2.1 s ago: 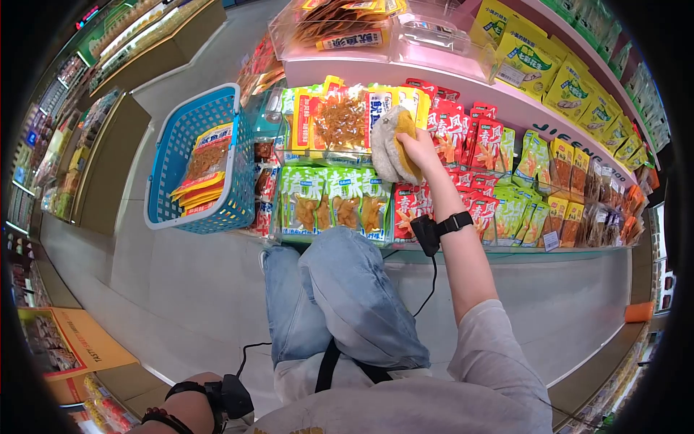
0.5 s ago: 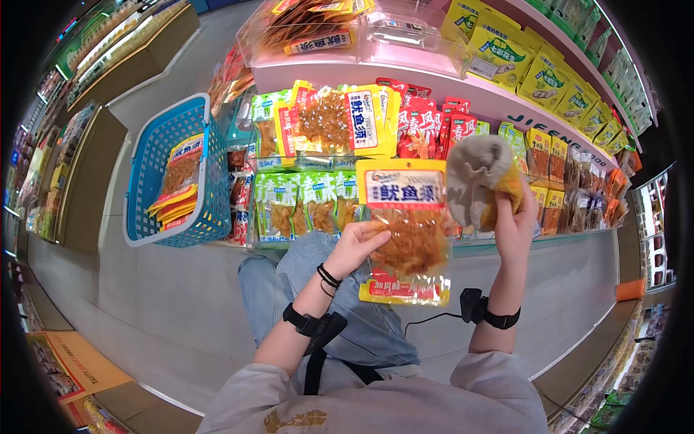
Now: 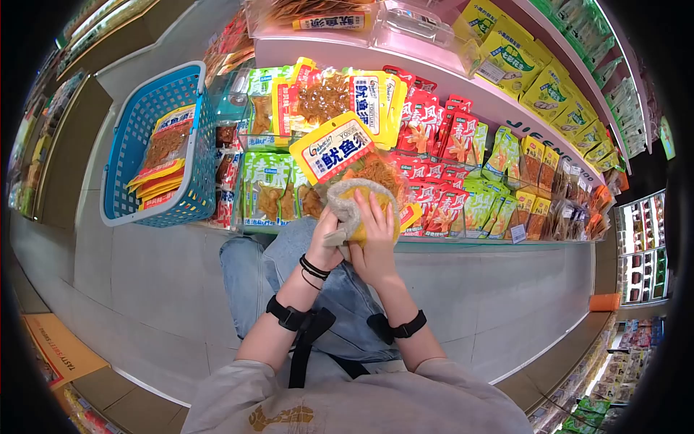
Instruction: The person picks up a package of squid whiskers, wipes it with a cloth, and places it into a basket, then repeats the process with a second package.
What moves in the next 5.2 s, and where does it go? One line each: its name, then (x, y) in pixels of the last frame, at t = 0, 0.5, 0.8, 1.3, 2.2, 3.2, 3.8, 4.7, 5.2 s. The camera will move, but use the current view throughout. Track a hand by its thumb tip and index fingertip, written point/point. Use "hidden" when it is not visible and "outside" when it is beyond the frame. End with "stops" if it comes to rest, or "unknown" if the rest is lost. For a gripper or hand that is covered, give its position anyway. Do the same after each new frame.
yellow and grey cleaning cloth: (356, 210) (464, 216) (369, 209) (465, 226) (349, 245) (324, 234) (435, 207) (430, 257) (427, 258)
yellow squid whiskers package: (356, 174) (363, 194) (378, 181) (392, 227) (347, 193) (364, 211) (371, 240) (156, 146) (165, 145)
left hand: (340, 200)/(352, 187) (340, 199)/(355, 187) (372, 236)/(378, 213) (367, 228)/(373, 211) (310, 206)/(350, 200) (316, 227)/(344, 208) (337, 214)/(379, 216) (106, 152)/(161, 107) (176, 98)/(145, 101)
right hand: (352, 237)/(356, 202) (477, 226)/(466, 214) (369, 226)/(375, 194) (470, 231)/(465, 227) (342, 278)/(352, 245) (341, 268)/(329, 229) (434, 221)/(437, 190) (438, 253)/(434, 243) (434, 255)/(430, 244)

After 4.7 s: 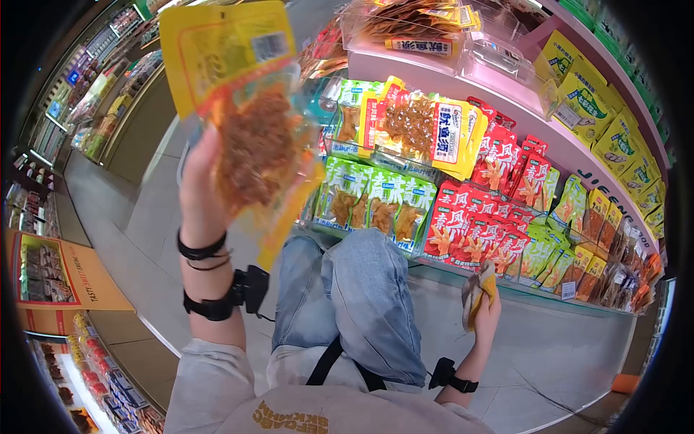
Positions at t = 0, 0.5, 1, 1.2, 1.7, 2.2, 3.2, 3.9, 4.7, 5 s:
yellow and grey cleaning cloth: (479, 294) (476, 293) (485, 295) (488, 302) (489, 299) (523, 293) (526, 281) (503, 270) (488, 265) (503, 300)
yellow squid whiskers package: (418, 126) (418, 126) (419, 126) (422, 126) (442, 120) (404, 196) (438, 245) (454, 284) (450, 295) (447, 265)
left hand: (211, 123)/(263, 98) (270, 92)/(239, 88) (403, 129)/(410, 93) (407, 126)/(419, 87) (412, 119)/(410, 106) (381, 220)/(397, 201) (414, 253)/(429, 243) (437, 286)/(448, 266) (439, 296)/(453, 280) (415, 267)/(410, 238)
right hand: (487, 292)/(487, 281) (483, 293)/(482, 281) (494, 300)/(494, 287) (496, 304)/(496, 291) (498, 303)/(499, 290) (522, 321)/(529, 299) (534, 295)/(528, 277) (501, 279)/(499, 267) (496, 275)/(497, 265) (516, 301)/(509, 291)

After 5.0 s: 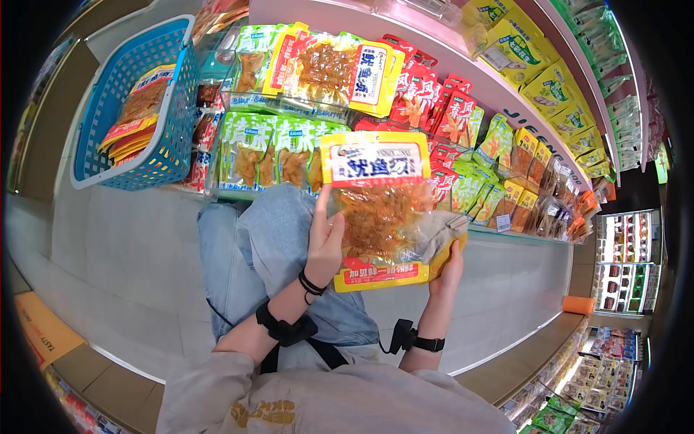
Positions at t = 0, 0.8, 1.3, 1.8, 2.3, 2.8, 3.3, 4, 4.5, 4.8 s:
yellow and grey cleaning cloth: (442, 240) (323, 257) (361, 206) (337, 220) (419, 233) (400, 243) (408, 255) (408, 254) (408, 239) (410, 253)
yellow squid whiskers package: (377, 212) (310, 194) (328, 212) (361, 184) (344, 228) (43, 106) (148, 96) (139, 98) stops
left hand: (341, 219)/(330, 186) (318, 206)/(352, 200) (302, 204)/(353, 198) (344, 216)/(375, 204) (319, 210)/(378, 213) unknown
right hand: (457, 240)/(446, 229) (318, 304)/(314, 258) (362, 226)/(368, 201) (327, 254)/(326, 218) (432, 225)/(428, 216) (411, 234)/(406, 225) (417, 246)/(413, 238) (418, 255)/(414, 245) (419, 245)/(416, 235) (420, 256)/(418, 245)

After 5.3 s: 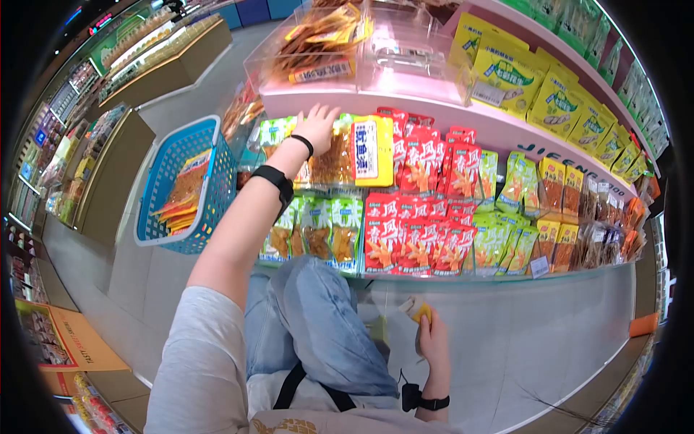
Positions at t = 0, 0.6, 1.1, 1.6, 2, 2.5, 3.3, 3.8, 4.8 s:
yellow and grey cleaning cloth: (420, 315) (433, 312) (442, 288) (349, 273) (425, 247) (331, 283) (380, 278) (441, 289) (325, 307)
yellow squid whiskers package: (342, 152) (329, 155) (288, 172) (336, 233) (370, 261) (362, 252) (378, 314) (382, 314) (331, 255)
left hand: (327, 135)/(337, 109) (318, 138)/(312, 127) (256, 209)/(264, 184) (312, 258)/(339, 246) (318, 258)/(349, 248) (320, 276)/(343, 262) (361, 300)/(372, 282) (356, 297)/(368, 274) (325, 269)/(360, 263)
right hand: (426, 316)/(427, 305) (440, 313)/(440, 303) (462, 300)/(463, 277) (345, 295)/(347, 266) (426, 262)/(429, 249) (329, 300)/(322, 270) (408, 286)/(404, 267) (445, 288)/(440, 279) (316, 336)/(302, 302)

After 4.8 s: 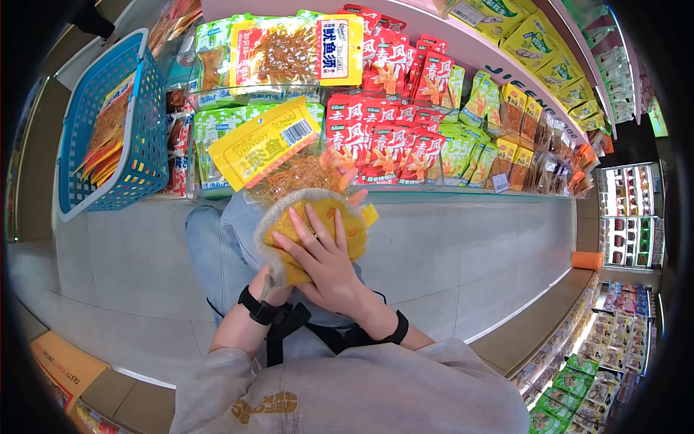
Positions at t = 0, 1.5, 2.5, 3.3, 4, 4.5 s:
yellow and grey cleaning cloth: (310, 233) (327, 190) (392, 206) (412, 212) (408, 204) (407, 211)
yellow squid whiskers package: (293, 168) (369, 192) hidden (113, 112) (108, 116) (108, 116)
left hand: (297, 185)/(336, 173) (313, 207)/(344, 192) unknown
right hand: (304, 271)/(282, 232) (327, 227)/(306, 189) (402, 206)/(400, 194) (420, 213)/(418, 202) (420, 209)/(417, 198) (418, 220)/(416, 207)

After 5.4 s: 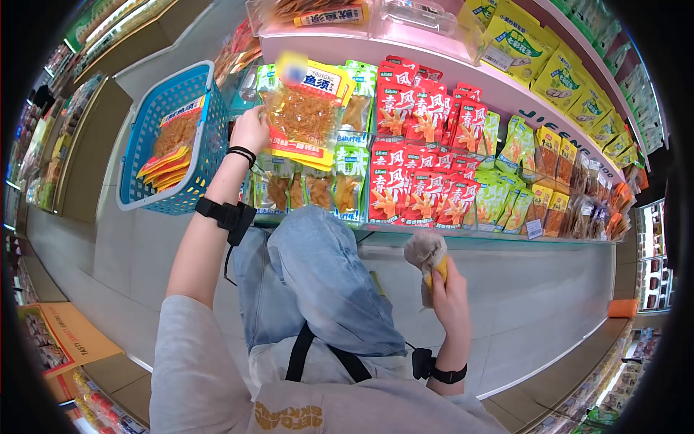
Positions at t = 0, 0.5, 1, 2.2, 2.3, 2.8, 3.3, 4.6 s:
yellow and grey cleaning cloth: (427, 261) (428, 259) (347, 247) (383, 213) (423, 212) (459, 251) (358, 254) (446, 258)
yellow squid whiskers package: (306, 111) (276, 87) (350, 189) (371, 252) (376, 250) (399, 237) (343, 205) (249, 251)
left hand: (264, 115)/(263, 106) (239, 111)/(244, 103) (327, 236)/(346, 220) (339, 235)/(369, 232) (337, 234)/(368, 232) (346, 206)/(365, 200) (346, 226)/(379, 221) (193, 241)/(255, 233)
right hand: (438, 269)/(437, 257) (438, 265)/(438, 251) (347, 289)/(335, 249) (390, 242)/(388, 209) (421, 229)/(421, 212) (449, 259)/(446, 249) (354, 287)/(348, 246) (452, 262)/(451, 254)

